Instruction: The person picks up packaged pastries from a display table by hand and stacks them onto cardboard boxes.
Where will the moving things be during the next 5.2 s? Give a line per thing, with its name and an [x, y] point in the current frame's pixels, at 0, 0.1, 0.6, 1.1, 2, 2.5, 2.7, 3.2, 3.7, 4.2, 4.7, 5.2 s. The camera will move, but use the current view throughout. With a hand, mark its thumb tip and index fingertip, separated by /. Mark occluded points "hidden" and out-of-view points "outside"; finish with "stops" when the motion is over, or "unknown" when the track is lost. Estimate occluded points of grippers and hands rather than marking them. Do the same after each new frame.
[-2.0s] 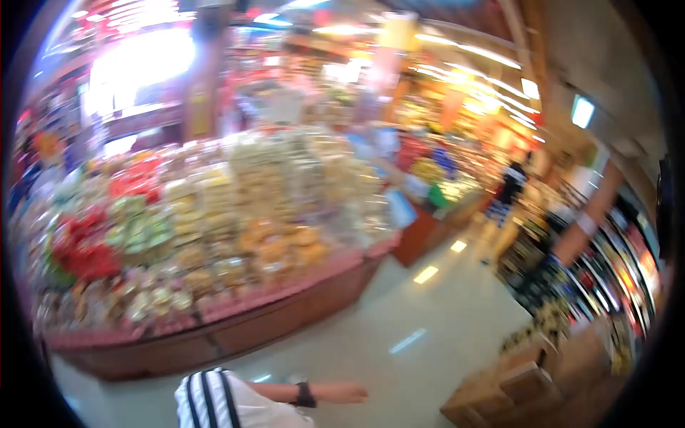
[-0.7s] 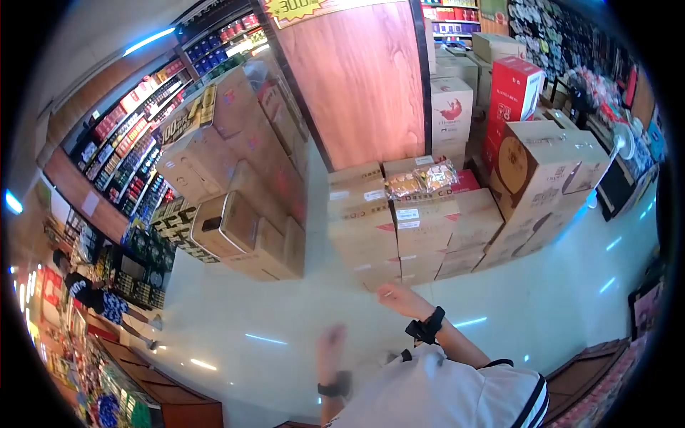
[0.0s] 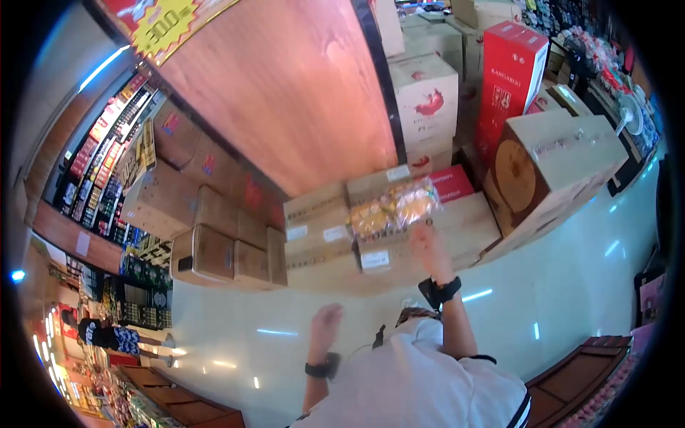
golden pastry in clear wrapper: [372, 218] [372, 218] [366, 217] [347, 252] [319, 351] [306, 427] outside outside outside outside hidden hidden
left hand: [337, 316]/[336, 309] [336, 296]/[334, 288] [358, 233]/[346, 224] [342, 272]/[331, 264] [311, 375]/[299, 364] outside outside outside outside unknown
right hand: [410, 251]/[409, 239] [406, 244]/[403, 233] [379, 236]/[378, 226] [361, 246]/[357, 242] [318, 356]/[312, 346] [307, 419]/[293, 408] outside outside outside outside unknown

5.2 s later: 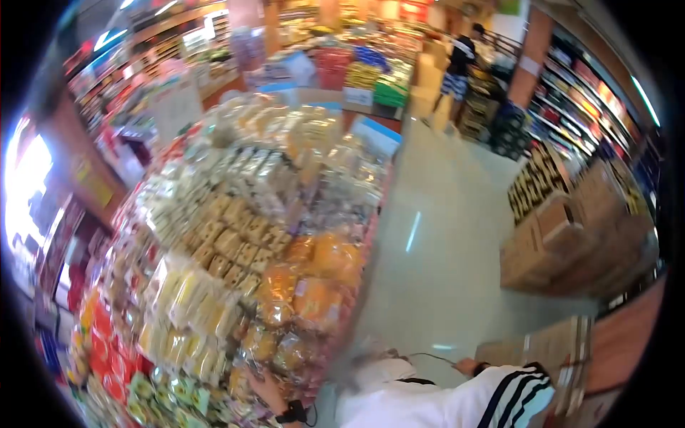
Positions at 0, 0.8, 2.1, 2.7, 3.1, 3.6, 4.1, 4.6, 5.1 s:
left hand: [264, 370]/[246, 364] [380, 354]/[377, 351] [407, 361]/[402, 357] [381, 378]/[376, 374] [409, 363]/[406, 361] [485, 352]/[491, 346] [493, 369]/[496, 372] stops
right hand: [437, 344]/[437, 341] [492, 327]/[487, 331] [513, 335]/[508, 342] [497, 372]/[490, 380] [492, 386]/[483, 398] [491, 397]/[473, 411] [487, 401]/[460, 414] stops

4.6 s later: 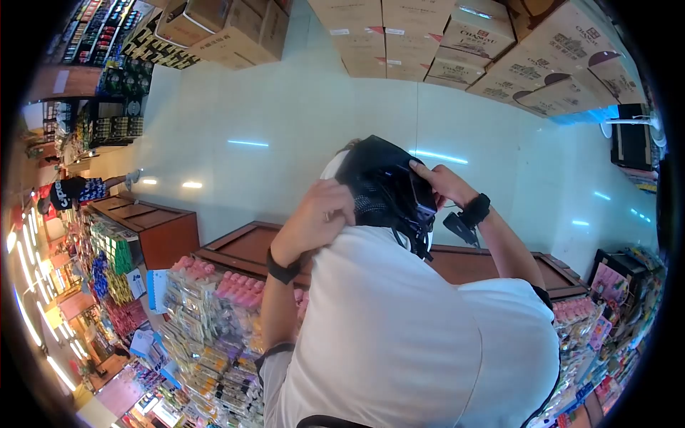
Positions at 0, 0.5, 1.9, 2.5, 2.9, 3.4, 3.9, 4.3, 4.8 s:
left hand: [339, 215]/[345, 221] [339, 224]/[345, 229] [418, 262]/[409, 259] [426, 252]/[417, 234] [435, 250]/[421, 235] [352, 217]/[352, 216] [336, 261]/[340, 257] [348, 289]/[353, 282] [388, 285]/[387, 280]
right hand: [414, 161]/[428, 196] [413, 167]/[430, 204] [431, 225]/[440, 240] [439, 219]/[443, 234] [438, 217]/[445, 234] [456, 220]/[461, 195] [446, 223]/[415, 180] [360, 189]/[340, 176] [297, 197]/[294, 196]

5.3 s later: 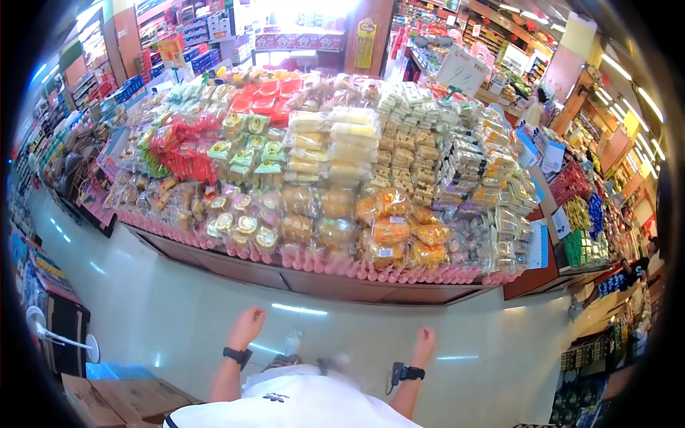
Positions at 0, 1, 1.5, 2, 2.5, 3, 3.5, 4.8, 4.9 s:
left hand: [263, 315]/[262, 313] [376, 406]/[381, 403] outside outside outside outside unknown
right hand: [420, 331]/[422, 330] outside outside outside unknown

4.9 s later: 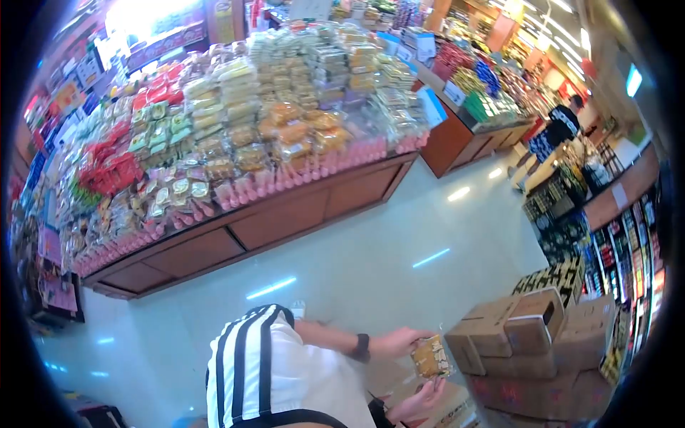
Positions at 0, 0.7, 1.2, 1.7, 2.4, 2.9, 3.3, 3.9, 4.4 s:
golden pastry in clear wrapper: [430, 356] [353, 245] [385, 212] [328, 188] [217, 156] [220, 161] [217, 157] [228, 154] [228, 154]
left hand: [419, 343]/[437, 332] [322, 232]/[325, 231] [368, 196]/[368, 198] [309, 184]/[309, 185] [197, 155]/[199, 157] [205, 158]/[204, 160] [204, 159]/[202, 159] [200, 155]/[196, 152] [230, 138]/[235, 132]
right hand: [432, 383]/[443, 379] [369, 255]/[375, 248] [405, 219]/[412, 215] [348, 183]/[351, 177] [227, 157]/[231, 149] [226, 158]/[228, 154] [226, 150]/[224, 147] [247, 141]/[250, 138] [272, 175]/[277, 175]

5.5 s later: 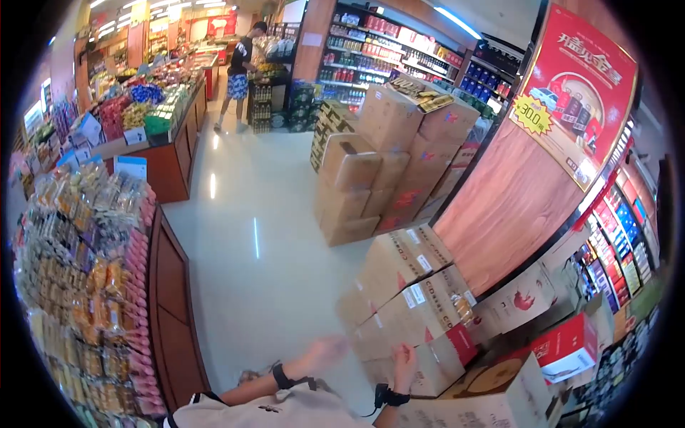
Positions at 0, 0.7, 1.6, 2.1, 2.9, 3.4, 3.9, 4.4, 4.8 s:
golden pastry in clear wrapper: [462, 307] [462, 307] [462, 307] [466, 309] [426, 277] [347, 300] [274, 367] [199, 363] [185, 324]
left hand: [343, 350]/[347, 342] [407, 318]/[411, 316] [434, 297]/[440, 289] [460, 300]/[464, 291] [420, 271]/[418, 270] [341, 316]/[336, 311] [271, 397]/[259, 389] [202, 391]/[194, 390] [185, 351]/[175, 351]
right hand: [401, 350]/[403, 346] [444, 347]/[446, 346] [458, 335]/[460, 335] [470, 321]/[473, 325] [442, 286]/[441, 288] [372, 294]/[369, 293] [299, 352]/[294, 348] [210, 343]/[206, 343] [202, 306]/[199, 306]

